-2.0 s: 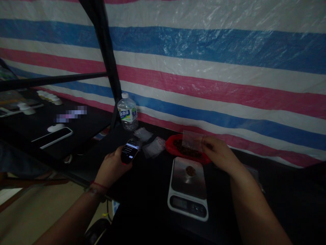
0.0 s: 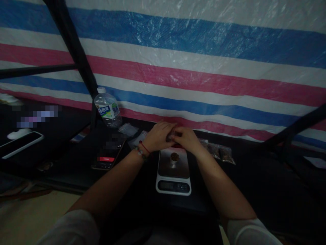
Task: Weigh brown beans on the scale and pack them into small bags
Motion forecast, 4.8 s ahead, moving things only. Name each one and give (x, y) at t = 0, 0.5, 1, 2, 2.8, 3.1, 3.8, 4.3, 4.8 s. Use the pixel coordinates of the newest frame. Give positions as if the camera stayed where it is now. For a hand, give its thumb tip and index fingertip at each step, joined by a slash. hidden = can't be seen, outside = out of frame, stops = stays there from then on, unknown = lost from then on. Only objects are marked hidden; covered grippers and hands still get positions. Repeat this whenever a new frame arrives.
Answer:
small clear zip bag: (171, 136) (161, 136) (163, 140) (161, 138) (154, 133) (160, 136) (166, 140) (167, 140) (167, 137)
small clear measuring cup: (174, 159) (174, 159) (176, 157) (165, 135) (172, 157) (170, 159) stops
left hand: (176, 142)/(178, 126) (168, 141)/(165, 129) (170, 149)/(167, 134) (169, 143)/(166, 134) (161, 134)/(154, 126) (167, 139)/(160, 125) (165, 137)/(168, 136) (164, 135)/(164, 136) (162, 133)/(161, 134)
right hand: (173, 137)/(171, 138) (178, 131)/(172, 128) (174, 163)/(173, 154) (167, 140)/(161, 133) (176, 167)/(169, 154) (165, 141)/(160, 133) (169, 135)/(167, 133) (170, 134)/(170, 137) (171, 133)/(171, 134)

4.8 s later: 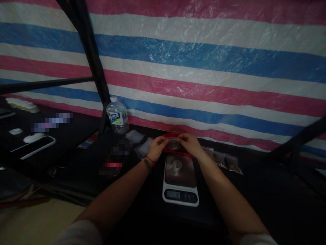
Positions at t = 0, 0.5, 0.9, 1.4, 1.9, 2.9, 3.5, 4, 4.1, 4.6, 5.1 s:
small clear zip bag: (174, 144) (172, 147) (171, 148) (173, 144) (176, 141) (171, 146) (169, 143) (169, 148) (170, 148) (162, 153) (161, 165)
small clear measuring cup: (177, 167) (177, 167) (177, 167) (177, 167) (177, 167) (177, 167) (177, 167) (177, 167) (177, 167) (177, 167) (171, 159)
left hand: (169, 140)/(168, 141) (170, 141)/(168, 142) (171, 143)/(170, 145) (168, 139)/(167, 141) (172, 142)/(172, 141) (176, 151)/(173, 151) (167, 142)/(166, 149) (175, 151)/(172, 147) (176, 156)/(174, 138) (168, 162)/(168, 157) (171, 168)/(174, 156)
right hand: (177, 140)/(177, 141) (174, 142)/(173, 143) (171, 143)/(171, 144) (176, 138)/(177, 140) (180, 133)/(178, 134) (168, 145)/(173, 149) (172, 143)/(175, 147) (172, 148)/(169, 147) (170, 149)/(167, 147) (182, 144)/(175, 144) unknown

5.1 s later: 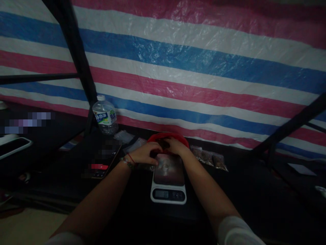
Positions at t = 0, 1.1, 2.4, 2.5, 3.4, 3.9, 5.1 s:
small clear measuring cup: (159, 159) (159, 144) (158, 144) (158, 144) (157, 140) (157, 139) (161, 145)
left hand: (160, 168)/(164, 156) (160, 149)/(163, 140) unknown

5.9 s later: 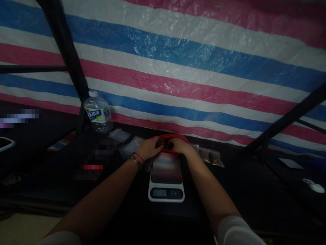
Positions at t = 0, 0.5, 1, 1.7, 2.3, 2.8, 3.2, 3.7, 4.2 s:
right hand: (167, 149)/(166, 147) (168, 143)/(164, 141) (163, 141)/(157, 133) (163, 145)/(160, 141) (166, 138)/(163, 136) (164, 140)/(158, 136) (163, 140)/(159, 137) (162, 139)/(159, 137) (163, 137)/(161, 138)

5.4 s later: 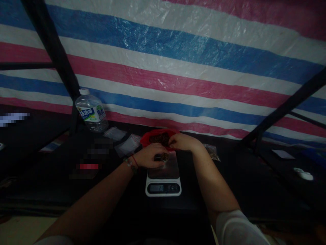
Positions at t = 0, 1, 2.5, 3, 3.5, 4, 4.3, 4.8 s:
small clear zip bag: hidden (144, 156) (145, 134) (145, 134) (152, 141) (149, 137) (143, 135) (154, 140)
small clear measuring cup: (165, 158) (165, 159) (165, 159) (162, 147) (160, 136) (165, 136) (161, 154) (162, 156)
left hand: (165, 165)/(170, 157) (145, 162)/(156, 151) (150, 134)/(148, 129) (150, 136)/(147, 129) (158, 144)/(157, 134) (152, 138)/(150, 129) (147, 135)/(143, 126) (158, 144)/(153, 127)
right hand: (173, 147)/(170, 149) (172, 147)/(167, 148) (171, 150)/(161, 142) (166, 152)/(158, 146) (160, 141)/(159, 131) (166, 141)/(159, 133) (163, 162)/(157, 153) (156, 140)/(154, 142)

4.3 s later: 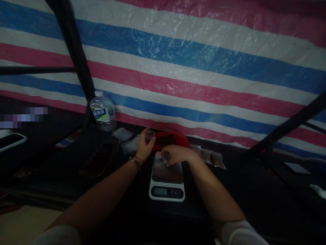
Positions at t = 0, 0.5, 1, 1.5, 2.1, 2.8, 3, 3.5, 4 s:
small clear zip bag: (149, 137) (159, 142) (162, 139) (162, 140) (162, 142) (162, 145) (162, 144) (204, 141) (214, 170)
left hand: (154, 137)/(150, 128) (164, 146)/(160, 130) (163, 142)/(163, 136) (158, 137)/(158, 135) unknown
right hand: (168, 165)/(162, 156) (162, 143)/(160, 144) (166, 137)/(164, 133) (165, 135)/(165, 135) (165, 137)/(164, 138) (162, 140)/(162, 140) (162, 139)/(162, 140) (209, 138)/(210, 141) (207, 152)/(204, 147)

